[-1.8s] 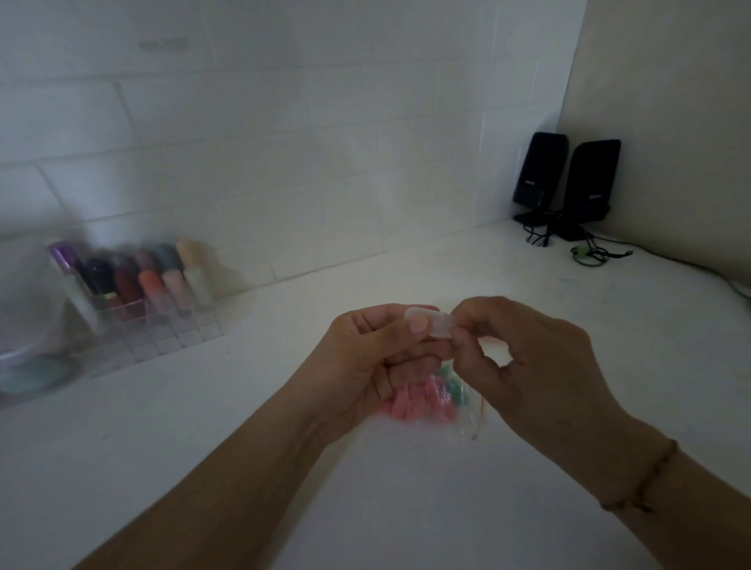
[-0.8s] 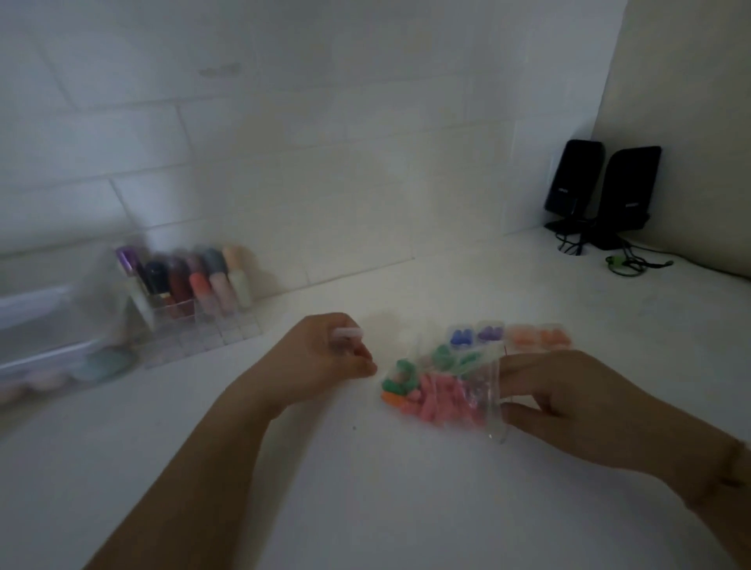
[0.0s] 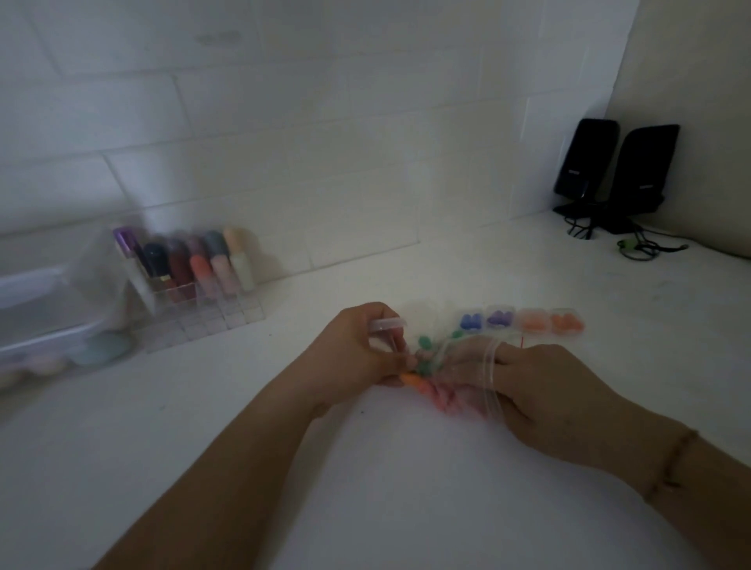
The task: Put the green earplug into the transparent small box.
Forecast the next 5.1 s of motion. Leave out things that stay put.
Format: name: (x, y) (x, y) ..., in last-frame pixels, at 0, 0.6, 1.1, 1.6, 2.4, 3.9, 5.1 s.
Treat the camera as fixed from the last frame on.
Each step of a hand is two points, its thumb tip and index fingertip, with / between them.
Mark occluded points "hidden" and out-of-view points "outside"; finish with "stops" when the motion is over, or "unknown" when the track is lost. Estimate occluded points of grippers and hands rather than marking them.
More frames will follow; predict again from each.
small clear hinged box: (387, 333) (386, 331) (396, 334) (381, 334) (441, 335) (385, 309) (400, 321)
clear zip bag of earplugs: (453, 378) (456, 370) (463, 375) (458, 377) (473, 401) (456, 390) (450, 385)
orange foam earplug: (412, 381) (424, 370) (430, 375) (451, 377) (468, 344) (387, 315) (400, 326)
left hand: (415, 365)/(400, 347) (413, 376)/(414, 335) (430, 385)/(423, 342) (403, 382)/(397, 347) (428, 284)/(464, 318) (375, 267)/(396, 287) (390, 276)/(412, 304)
right hand: (473, 391)/(434, 372) (452, 389)/(438, 361) (458, 385)/(447, 368) (473, 377)/(466, 378) (460, 362)/(473, 361) (470, 422)/(424, 375) (453, 399)/(435, 359)

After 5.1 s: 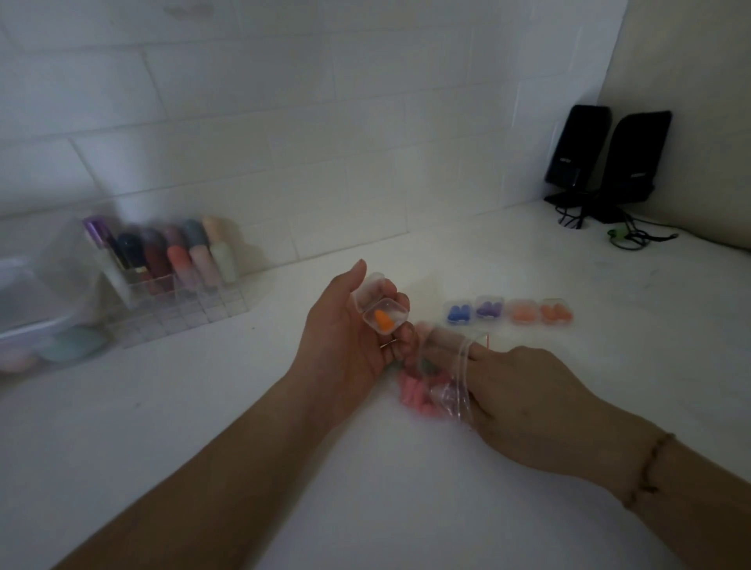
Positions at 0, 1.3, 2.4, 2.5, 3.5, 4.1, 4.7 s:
small clear hinged box: (384, 313) (435, 343) (516, 288) (595, 250) (590, 311) stops
small clear hinged box: hidden hidden hidden hidden (737, 359) (685, 331) (471, 315)
clear zip bag of earplugs: (437, 378) (473, 370) stops
orange foam earplug: (383, 319) (433, 352) (510, 289) (590, 255) hidden hidden hidden
orange foam earplug: hidden (448, 342) (523, 284) (599, 249) hidden hidden hidden
left hand: (374, 266)/(397, 295) (421, 283)/(468, 322) (506, 399)/(482, 295) (518, 470)/(513, 330) (706, 400)/(680, 338) (712, 349)/(685, 314) (476, 315)/(469, 289)
right hand: (440, 393)/(422, 352) (452, 352)/(450, 350) (510, 285)/(511, 283) (602, 243)/(579, 246) outside (688, 229)/(687, 231) (494, 321)/(496, 323)

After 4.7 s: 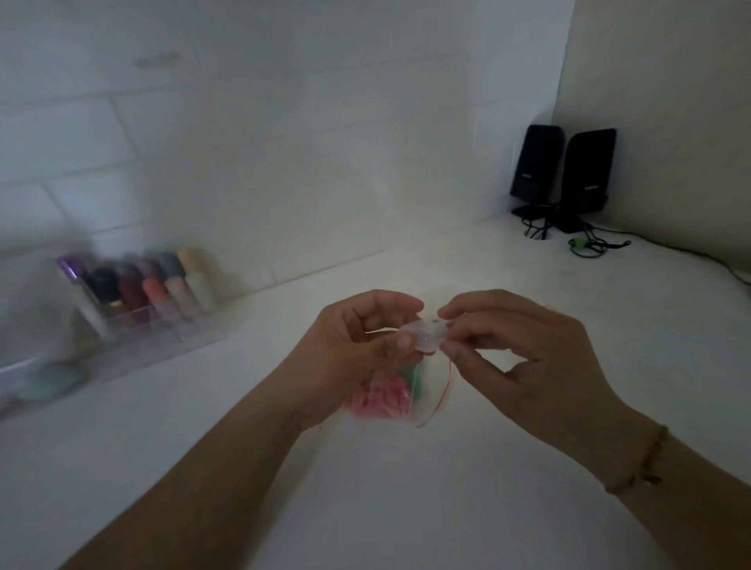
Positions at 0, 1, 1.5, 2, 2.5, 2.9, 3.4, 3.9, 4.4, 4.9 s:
small clear hinged box: (425, 334) (354, 309) (317, 327) (322, 336) (336, 340) (352, 345) (350, 344) (343, 344) (329, 340) (338, 351)
clear zip bag of earplugs: (393, 389) (393, 389) (393, 389) (357, 390) (374, 397) (401, 399) (402, 404) (400, 402) (395, 394) (402, 400)
left hand: (424, 335)/(425, 309) (372, 339)/(376, 305) (326, 333)/(339, 329) (339, 356)/(336, 349) (361, 373)/(354, 354) (369, 378)/(367, 358) (369, 379)/(356, 359) (362, 375)/(346, 358) (349, 368)/(332, 354) (353, 281)/(354, 331)
right hand: (448, 338)/(451, 339) (457, 322)/(445, 335) (439, 404)/(434, 404) (402, 408)/(369, 372) (400, 415)/(369, 364) (427, 396)/(394, 374) (428, 410)/(414, 393) (422, 396)/(379, 390) (426, 392)/(417, 384) (500, 388)/(495, 371)

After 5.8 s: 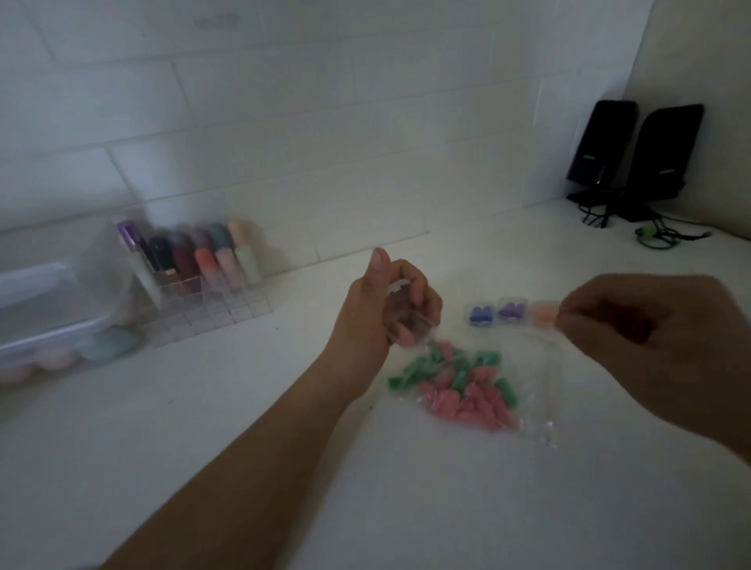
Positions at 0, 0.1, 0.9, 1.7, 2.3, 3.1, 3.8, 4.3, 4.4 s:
small clear hinged box: (407, 317) (395, 313) (411, 317) (415, 320) (415, 322) (414, 325) (408, 299) (456, 339) (457, 342)
clear zip bag of earplugs: (469, 385) (469, 385) (462, 385) (464, 379) (467, 380) (468, 381) (355, 346) stops
pale pink foam earplug: hidden hidden hidden hidden hidden hidden (599, 327) (481, 339) (474, 339)
left hand: (402, 249)/(421, 304) (410, 254)/(402, 293) (427, 329)/(435, 311) (426, 322)/(444, 312) (426, 323)/(451, 323) (428, 330)/(454, 326) (401, 247)/(416, 298) (462, 312)/(470, 315) (479, 319)/(474, 317)
right hand: (548, 315)/(560, 340) (556, 379)/(563, 395) (479, 389)/(452, 361) (486, 413)/(452, 356) (475, 409)/(448, 349) (500, 378)/(480, 360) (588, 345)/(586, 331) (487, 349)/(481, 338) (482, 350)/(472, 338)

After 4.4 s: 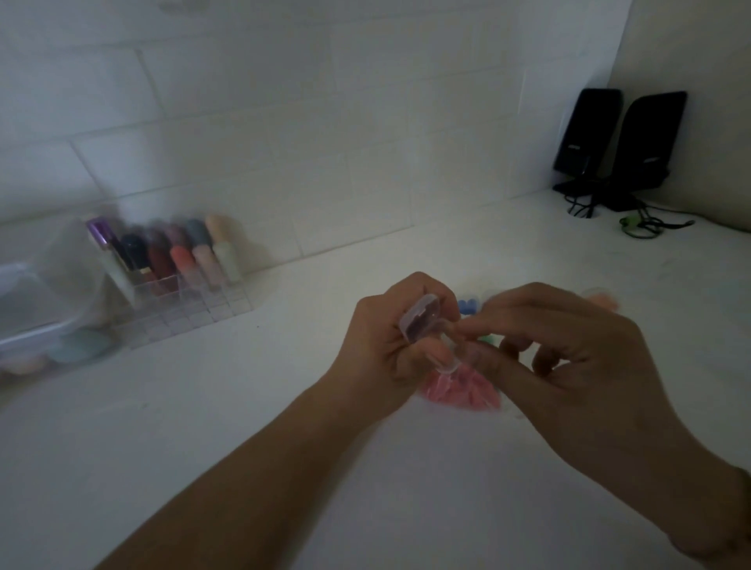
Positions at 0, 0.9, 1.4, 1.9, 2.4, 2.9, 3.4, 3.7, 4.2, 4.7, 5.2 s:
small clear hinged box: (433, 337) (487, 332) (660, 269) (629, 301) hidden hidden hidden hidden hidden hidden hidden
small clear hinged box: hidden hidden hidden hidden (743, 342) (725, 324) (519, 296) (519, 302) (527, 297) (516, 307) (529, 318)
pale pink foam earplug: (451, 334) (489, 333) (657, 270) (623, 301) hidden hidden hidden hidden hidden hidden hidden
left hand: (452, 313)/(453, 310) (521, 388)/(470, 232) (462, 399)/(488, 330) (539, 353)/(533, 294) (724, 355)/(722, 308) (727, 336)/(729, 294) (524, 295)/(510, 251) (514, 305)/(511, 264) (515, 274)/(530, 273) (533, 303)/(524, 291) (576, 359)/(548, 299)
right hand: (458, 345)/(449, 333) (494, 326)/(474, 314) (659, 265)/(649, 253) (630, 287)/(652, 282) outside outside (537, 300)/(536, 291) (528, 313)/(531, 286) (545, 301)/(546, 275) (542, 308)/(546, 313) (551, 304)/(554, 313)

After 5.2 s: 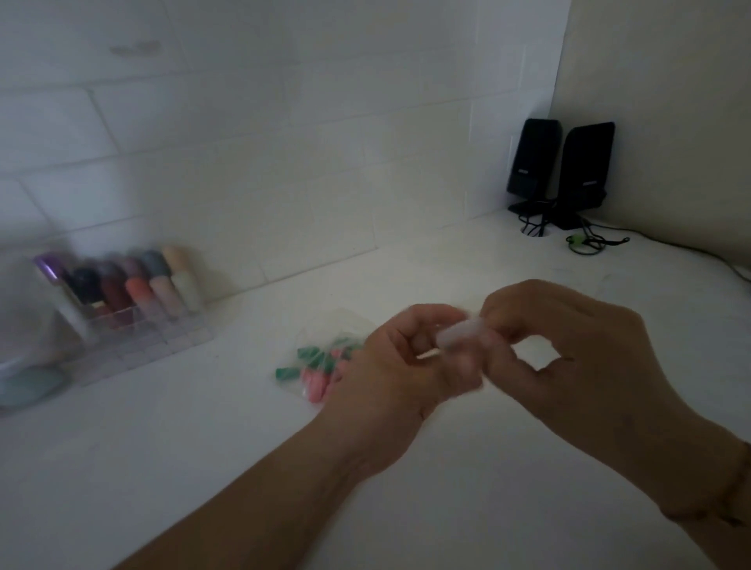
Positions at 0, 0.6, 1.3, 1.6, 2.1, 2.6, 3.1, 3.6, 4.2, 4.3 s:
small clear hinged box: (461, 341) (299, 272) (334, 319) (336, 321) (334, 312) (401, 334) (412, 340) (412, 344) (396, 328) (383, 323)
clear zip bag of earplugs: (320, 364) (320, 364) (367, 396) (368, 394) (387, 416) stops
green foam earplug: hidden (381, 380) (400, 385) (410, 388) (428, 393) (443, 345) (419, 349) (415, 358) (397, 347) (380, 335)
left hand: (502, 378)/(481, 322) (307, 247)/(320, 248) (335, 285)/(354, 296) (334, 287)/(357, 298) (339, 281)/(362, 282) (389, 302)/(427, 296) (410, 309)/(437, 296) (398, 301)/(425, 292) (384, 299)/(415, 288) (381, 297)/(406, 281)
right hand: (480, 327)/(487, 335) (424, 417)/(393, 397) (413, 420)/(387, 409) (405, 407)/(401, 401) (431, 379)/(416, 402) (440, 329)/(430, 340) (430, 345)/(419, 337) (423, 359)/(414, 345) (413, 347)/(415, 337) (433, 333)/(433, 325)

